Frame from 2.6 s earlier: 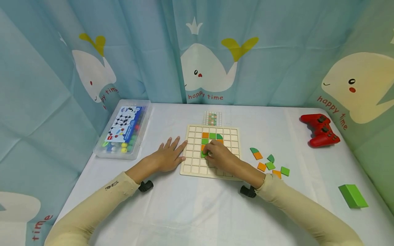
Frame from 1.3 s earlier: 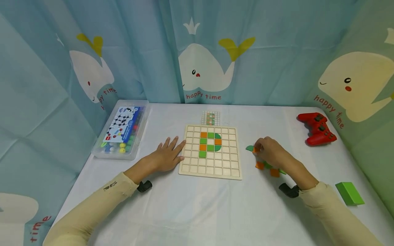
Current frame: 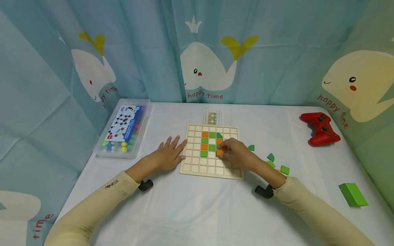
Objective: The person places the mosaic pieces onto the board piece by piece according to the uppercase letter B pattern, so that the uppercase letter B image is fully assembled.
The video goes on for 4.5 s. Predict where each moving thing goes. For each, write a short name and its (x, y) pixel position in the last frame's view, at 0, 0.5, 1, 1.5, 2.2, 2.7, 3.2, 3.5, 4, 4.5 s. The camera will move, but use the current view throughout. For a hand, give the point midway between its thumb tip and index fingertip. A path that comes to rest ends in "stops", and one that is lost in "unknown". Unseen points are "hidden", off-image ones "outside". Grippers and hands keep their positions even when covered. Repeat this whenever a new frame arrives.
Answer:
orange square tile: (220, 152) (212, 155) stops
dark green quarter-circle tile: (251, 148) (251, 148) (251, 148) (250, 147) (252, 146) (245, 144) (221, 156) stops
right hand: (228, 153) (220, 158) (220, 157) (255, 146) (259, 147) (253, 146) (229, 157) (227, 157) (227, 158) (256, 153)

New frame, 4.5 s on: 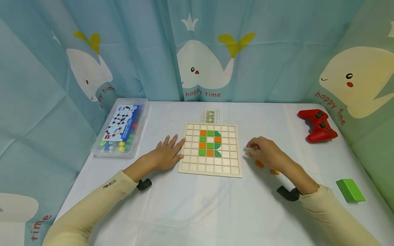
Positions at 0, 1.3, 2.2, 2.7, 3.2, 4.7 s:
orange square tile: (274, 172) (266, 172) (239, 162) (207, 157) (201, 161) (202, 160)
right hand: (254, 151) (272, 173) (247, 163) (214, 158) (209, 164) (290, 167)

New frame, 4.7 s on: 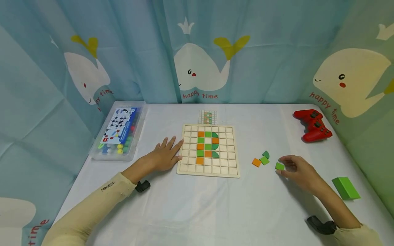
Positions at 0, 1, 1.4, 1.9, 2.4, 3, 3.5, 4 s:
light green square tile: (280, 166) (253, 157) (223, 160) (217, 161) stops
right hand: (286, 166) (260, 158) (230, 160) (224, 165) (224, 164) (243, 157) (272, 161) (269, 158)

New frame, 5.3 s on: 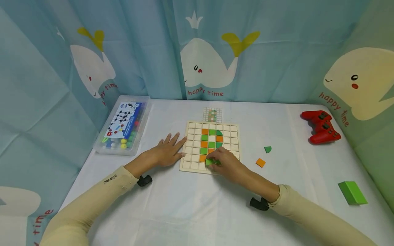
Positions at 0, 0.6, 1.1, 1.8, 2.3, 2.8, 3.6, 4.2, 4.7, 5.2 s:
orange square tile: (260, 163) (260, 163) (260, 163) (260, 163) (260, 162) (234, 158) (210, 168) stops
right hand: (216, 164) (211, 169) (231, 159) (268, 163) (268, 164) (242, 159) (219, 169) (243, 155) (275, 149) (273, 150)

